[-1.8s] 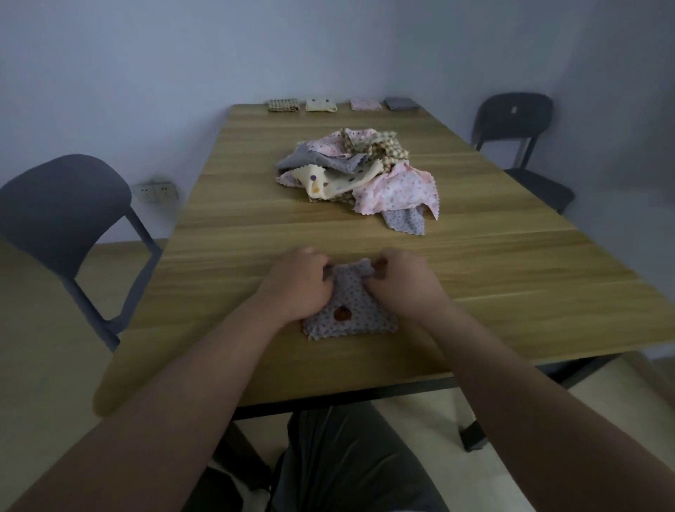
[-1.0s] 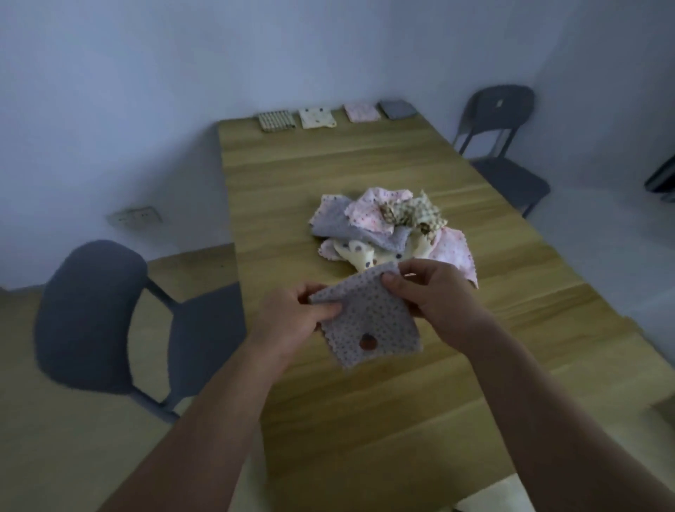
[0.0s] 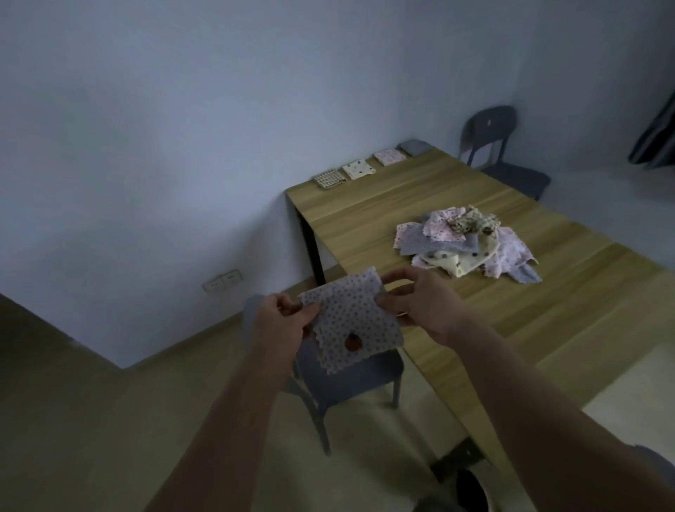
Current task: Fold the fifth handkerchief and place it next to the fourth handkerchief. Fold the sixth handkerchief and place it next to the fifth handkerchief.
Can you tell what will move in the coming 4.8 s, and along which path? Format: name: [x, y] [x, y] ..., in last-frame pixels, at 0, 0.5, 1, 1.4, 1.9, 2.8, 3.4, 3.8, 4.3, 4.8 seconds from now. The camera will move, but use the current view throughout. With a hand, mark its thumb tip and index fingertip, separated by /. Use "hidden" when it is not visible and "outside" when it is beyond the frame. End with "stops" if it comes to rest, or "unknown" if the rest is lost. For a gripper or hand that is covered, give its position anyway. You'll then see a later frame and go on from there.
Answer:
grey floral handkerchief with red patch: [351, 320] [242, 303] [211, 214] [230, 178] [284, 178] [347, 194] stops
left hand: [313, 305]/[291, 312] [205, 289]/[210, 284] [190, 194]/[199, 186] [218, 158]/[227, 153] [268, 170]/[272, 165] [330, 188]/[339, 189] [314, 180]/[316, 184] [282, 186]/[286, 190] [284, 216]/[285, 219] [246, 279]/[251, 280]
right hand: [373, 299]/[375, 285] [260, 282]/[257, 280] [219, 211]/[232, 209] [220, 182]/[233, 194] [289, 177]/[293, 180] [350, 194]/[359, 199] [335, 187]/[341, 191] [293, 188]/[294, 190] [314, 238]/[313, 239] [293, 292]/[293, 295]

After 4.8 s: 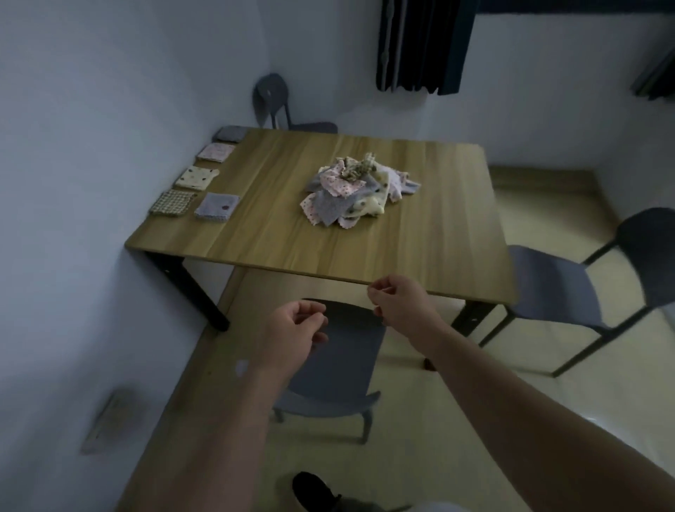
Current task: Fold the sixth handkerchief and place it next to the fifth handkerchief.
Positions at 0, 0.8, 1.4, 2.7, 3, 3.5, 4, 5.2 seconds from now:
cream polka-dot handkerchief: [368, 205] [368, 205] [368, 205] [474, 174] [486, 181] [460, 212] [497, 193] [470, 209]
left hand: [318, 317]/[326, 313] [454, 235]/[458, 231] [415, 192]/[411, 191] [471, 156]/[472, 154] [477, 154]/[472, 140] [476, 204]/[468, 200] [514, 173]/[513, 177] [487, 220]/[485, 225]
right hand: [372, 288]/[372, 291] [497, 193]/[496, 199] [468, 176]/[463, 182] [468, 159]/[460, 160] [467, 163]/[460, 149] [471, 189]/[474, 189] [516, 141]/[514, 146] [489, 186]/[487, 187]

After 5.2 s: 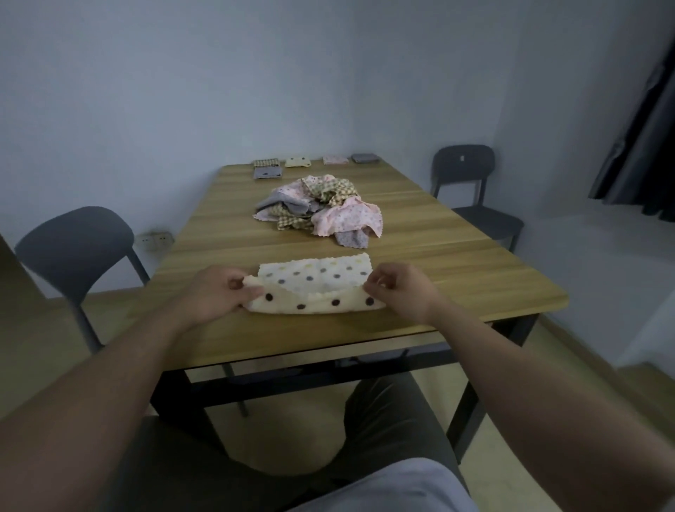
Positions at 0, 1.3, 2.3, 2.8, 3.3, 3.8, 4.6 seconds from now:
cream polka-dot handkerchief: [314, 287] [314, 269] [313, 264] [313, 263] [308, 255] [306, 233] [312, 228]
left hand: [263, 288]/[258, 293] [277, 256]/[273, 241] [272, 240]/[273, 231] [272, 238]/[271, 234] [268, 228]/[268, 223] [257, 203]/[260, 198] [263, 198]/[262, 201]
right hand: [365, 283]/[370, 287] [349, 244]/[358, 229] [355, 248]/[360, 227] [359, 237]/[358, 230] [358, 239]/[359, 229] [364, 214]/[364, 207] [369, 209]/[373, 210]

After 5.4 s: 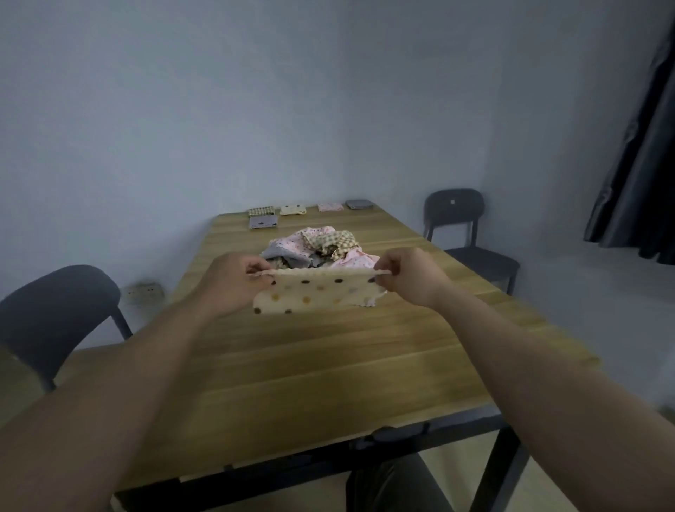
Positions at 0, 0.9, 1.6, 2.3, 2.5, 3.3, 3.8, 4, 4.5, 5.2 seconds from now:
cream polka-dot handkerchief: [320, 290] [329, 353] [325, 348] [325, 351] [323, 350] [322, 350] [324, 351] [323, 351] [326, 353] [330, 351]
left hand: [272, 281]/[274, 276] [299, 346]/[296, 349] [370, 341]/[352, 320] [369, 344]/[345, 320] [369, 345]/[343, 319] [366, 344]/[353, 321] [310, 328]/[306, 304] [309, 340]/[300, 323] [298, 341]/[291, 323] [321, 339]/[303, 313]
right hand: [379, 281]/[378, 276] [388, 362]/[384, 361] [393, 326]/[397, 305] [377, 320]/[372, 316] [379, 321]/[376, 315] [380, 343]/[375, 334] [335, 329]/[337, 324] [320, 345]/[326, 329] [356, 333]/[365, 316] [373, 326]/[378, 333]

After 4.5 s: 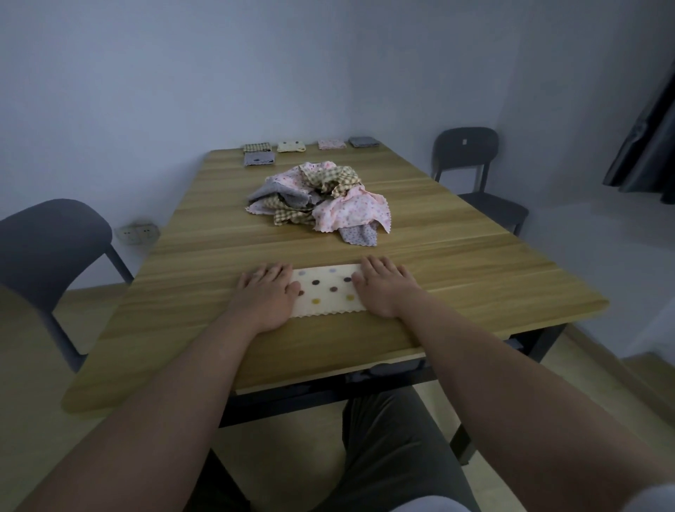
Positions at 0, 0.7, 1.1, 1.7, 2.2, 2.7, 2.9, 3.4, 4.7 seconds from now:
cream polka-dot handkerchief: [324, 290] [328, 288] [325, 288] [353, 285] [351, 290] [326, 296] [321, 294] [313, 301] [320, 300]
left hand: [295, 278]/[288, 260] [319, 276]/[300, 250] [346, 295]/[320, 264] [390, 304]/[344, 268] [411, 305]/[363, 264] [407, 307]/[363, 266] [411, 315]/[373, 276] [264, 287]/[272, 259] [309, 304]/[311, 272]
right hand: [356, 271]/[366, 255] [374, 264]/[379, 272] [374, 267]/[373, 257] [402, 243]/[405, 253] [399, 236]/[403, 245] [356, 238]/[359, 242] [351, 241]/[355, 245] [315, 262]/[315, 242] [325, 289]/[325, 269]

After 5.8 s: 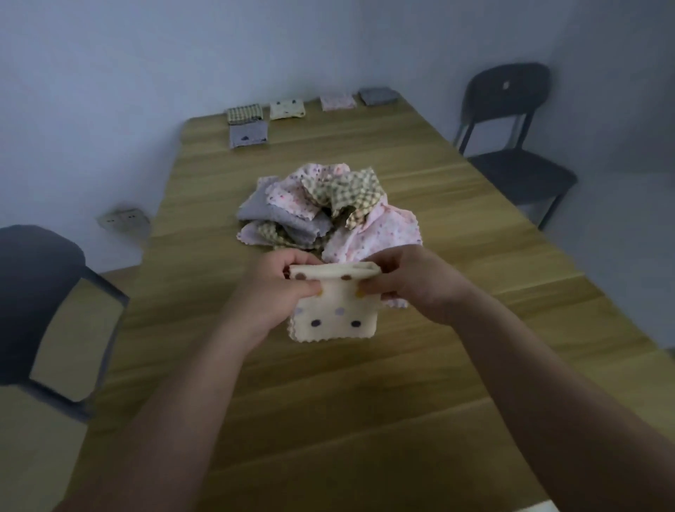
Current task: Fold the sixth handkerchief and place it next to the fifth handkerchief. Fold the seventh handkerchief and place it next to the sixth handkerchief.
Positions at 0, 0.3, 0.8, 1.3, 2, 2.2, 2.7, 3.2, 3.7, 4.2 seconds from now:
cream polka-dot handkerchief: [334, 302] [444, 174] outside outside outside outside [614, 55] [466, 64] [396, 101] [393, 100]
left hand: [318, 290]/[321, 273] [420, 161]/[410, 128] outside outside outside outside [623, 41]/[598, 21] [456, 66]/[446, 59] [386, 107]/[380, 100] [384, 107]/[372, 102]
right hand: [361, 297]/[353, 280] [487, 123]/[472, 149] outside outside outside outside [626, 44]/[613, 63] [486, 67]/[474, 62] [408, 97]/[397, 99] [402, 98]/[391, 99]

